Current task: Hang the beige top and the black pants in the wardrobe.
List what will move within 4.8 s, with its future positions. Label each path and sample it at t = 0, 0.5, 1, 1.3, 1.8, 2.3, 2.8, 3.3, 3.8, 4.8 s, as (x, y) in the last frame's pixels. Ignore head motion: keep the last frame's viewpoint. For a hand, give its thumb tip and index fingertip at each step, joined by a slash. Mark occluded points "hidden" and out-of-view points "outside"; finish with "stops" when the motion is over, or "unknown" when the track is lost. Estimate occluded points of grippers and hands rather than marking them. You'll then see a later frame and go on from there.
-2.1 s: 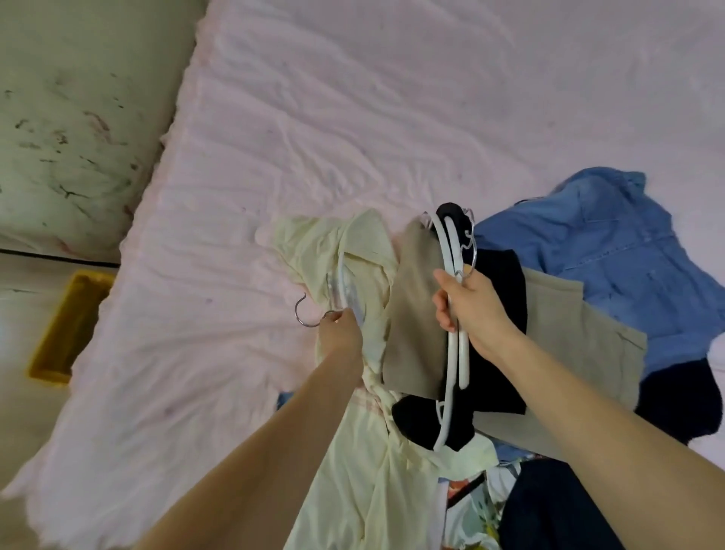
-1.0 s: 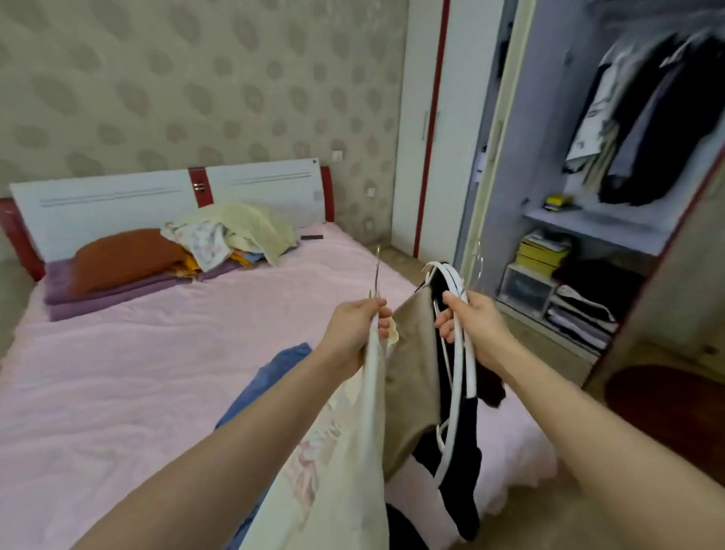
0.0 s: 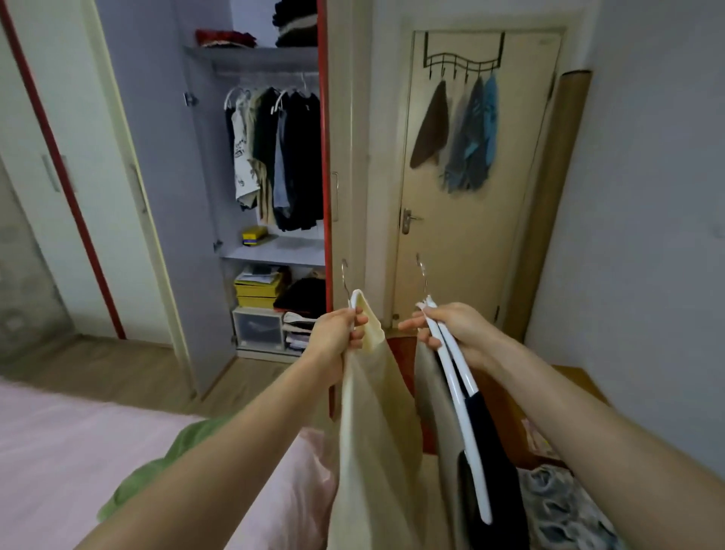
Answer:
beige top on a hanger: (376, 437) (328, 329) (290, 271) (278, 250) (279, 211) (292, 170) (310, 136) (317, 125) (316, 131) (300, 152)
black and khaki pants on white hangers: (470, 442) (365, 311) (329, 262) (317, 237) (302, 206) (312, 167) (325, 136) (328, 127) (330, 130) (305, 131)
left hand: (354, 317)/(366, 317) (326, 241)/(333, 239) (294, 196)/(300, 194) (283, 174)/(289, 175) (282, 161)/(284, 162) (294, 121)/(294, 122) (307, 98)/(310, 102) (314, 87)/(314, 87) (313, 89)/(314, 88) (303, 107)/(306, 104)
right hand: (424, 310)/(415, 316) (351, 252)/(349, 264) (317, 210)/(315, 211) (304, 185)/(303, 185) (294, 169)/(290, 169) (308, 127)/(309, 126) (311, 96)/(313, 99) (319, 90)/(321, 91) (325, 91)/(326, 89) (311, 111)/(313, 109)

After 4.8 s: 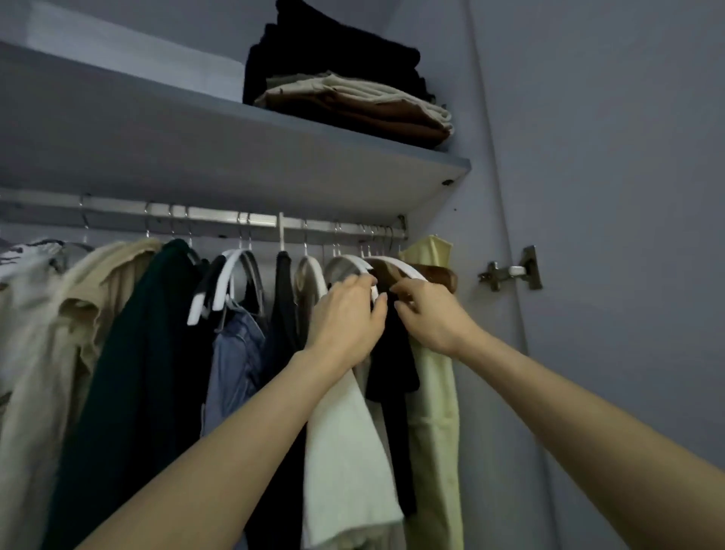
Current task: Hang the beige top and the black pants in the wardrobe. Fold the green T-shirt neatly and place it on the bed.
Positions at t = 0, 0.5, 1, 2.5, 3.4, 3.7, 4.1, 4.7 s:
black and khaki pants on white hangers: (389, 374) (381, 466) hidden hidden hidden hidden hidden hidden
left hand: (384, 286)/(375, 279) outside unknown
right hand: (397, 301)/(388, 295) outside unknown

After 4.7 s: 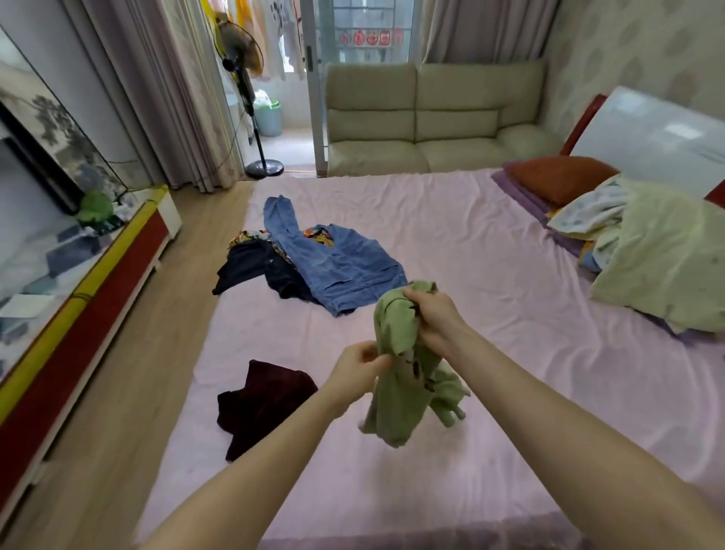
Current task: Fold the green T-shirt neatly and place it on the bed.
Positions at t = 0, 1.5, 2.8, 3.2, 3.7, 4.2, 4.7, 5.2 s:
green T-shirt: (408, 363) (351, 368) (364, 363) (371, 377) (410, 404) (424, 473) (424, 485) (412, 421)
left hand: (393, 355)/(396, 354) (329, 297)/(329, 294) (273, 273)/(265, 293) (281, 275)/(278, 295) (295, 293)/(311, 304) (318, 364)/(330, 361) (345, 396)/(354, 377) (367, 334)/(372, 333)
right hand: (401, 295)/(397, 295) (378, 278)/(382, 289) (411, 329)/(426, 331) (505, 302)/(487, 295) (589, 306)/(563, 303) (617, 385)/(606, 376) (549, 419)/(531, 411) (490, 349)/(483, 348)

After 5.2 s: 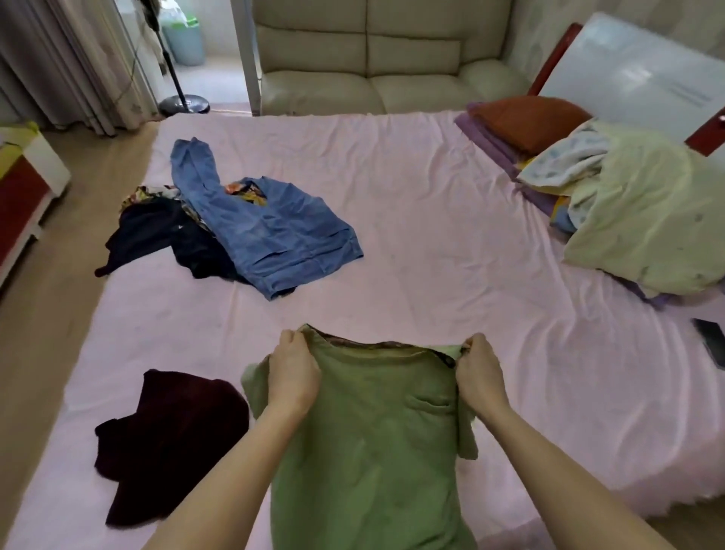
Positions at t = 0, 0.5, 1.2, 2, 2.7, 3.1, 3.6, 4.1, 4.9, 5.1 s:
green T-shirt: (368, 442) (363, 400) (368, 397) (384, 410) (379, 434) (380, 441) (378, 442) (380, 429) (372, 435) (372, 434)
left hand: (299, 347)/(307, 341) (351, 348)/(321, 326) (387, 321)/(393, 313) (415, 383)/(408, 367) (432, 507)/(443, 517) (419, 500)/(432, 511) (357, 533)/(364, 513) outside/(375, 540) (338, 524)/(340, 514) (348, 534)/(348, 538)
right hand: (470, 355)/(460, 352) (390, 318)/(392, 326) (429, 346)/(433, 349) (474, 388)/(477, 384) (446, 544)/(430, 523) outside/(426, 514) (437, 530)/(431, 522) (379, 517)/(378, 516) (383, 498)/(391, 519) (390, 522)/(399, 520)

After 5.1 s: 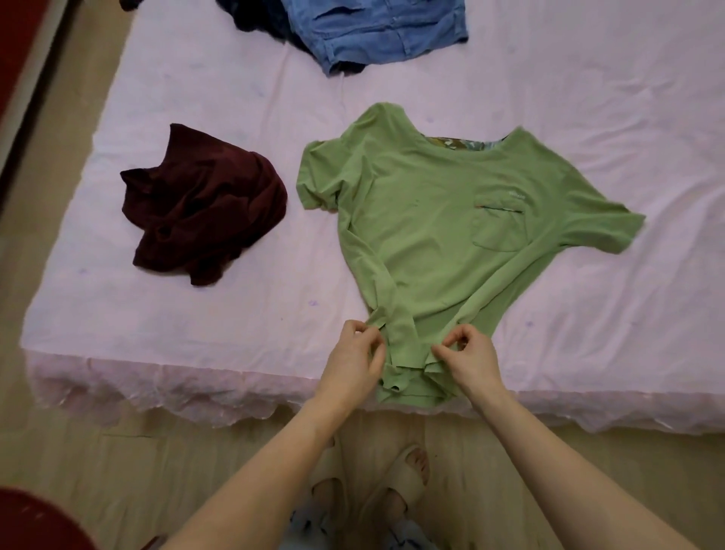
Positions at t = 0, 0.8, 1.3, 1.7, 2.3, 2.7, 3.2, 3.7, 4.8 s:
green T-shirt: (436, 249) (448, 273) (516, 261) (587, 157) outside outside (452, 202) (439, 215) (447, 224)
left hand: (383, 342)/(382, 347) (336, 302)/(341, 309) (372, 209)/(354, 203) outside outside outside (321, 275)/(325, 253) (415, 352)/(426, 345) (565, 320)/(568, 302)
right hand: (433, 347)/(446, 346) (531, 405)/(531, 385) outside outside outside outside (567, 312)/(560, 309) (539, 330)/(573, 344) (566, 316)/(577, 314)

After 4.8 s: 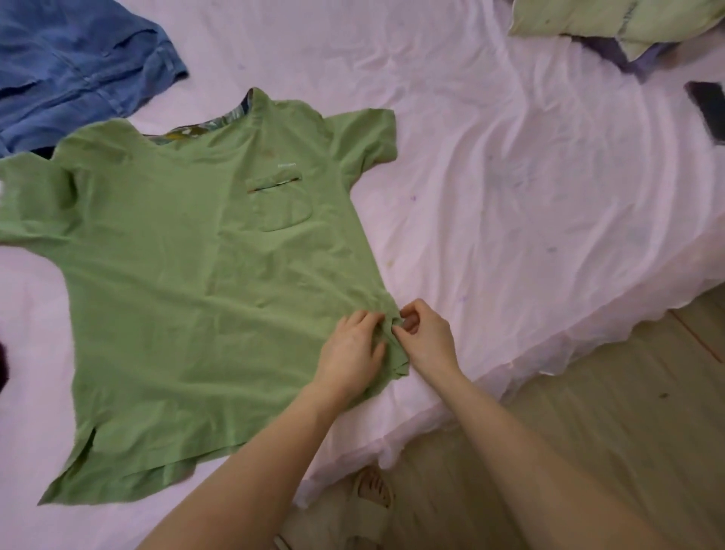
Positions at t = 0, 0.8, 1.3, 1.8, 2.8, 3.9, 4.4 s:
green T-shirt: (221, 289) (230, 285) (237, 287) (225, 272) (172, 290) (180, 273) (178, 242)
left hand: (385, 336)/(384, 312) (372, 400)/(372, 397) (379, 390)/(382, 391) (206, 388)/(213, 378) (30, 505)/(47, 471) outside outside
right hand: (393, 326)/(401, 319) (401, 330)/(406, 317) (437, 337)/(428, 335) (359, 420)/(343, 406) (124, 497)/(129, 478) (51, 244)/(55, 241) (23, 174)/(29, 155)

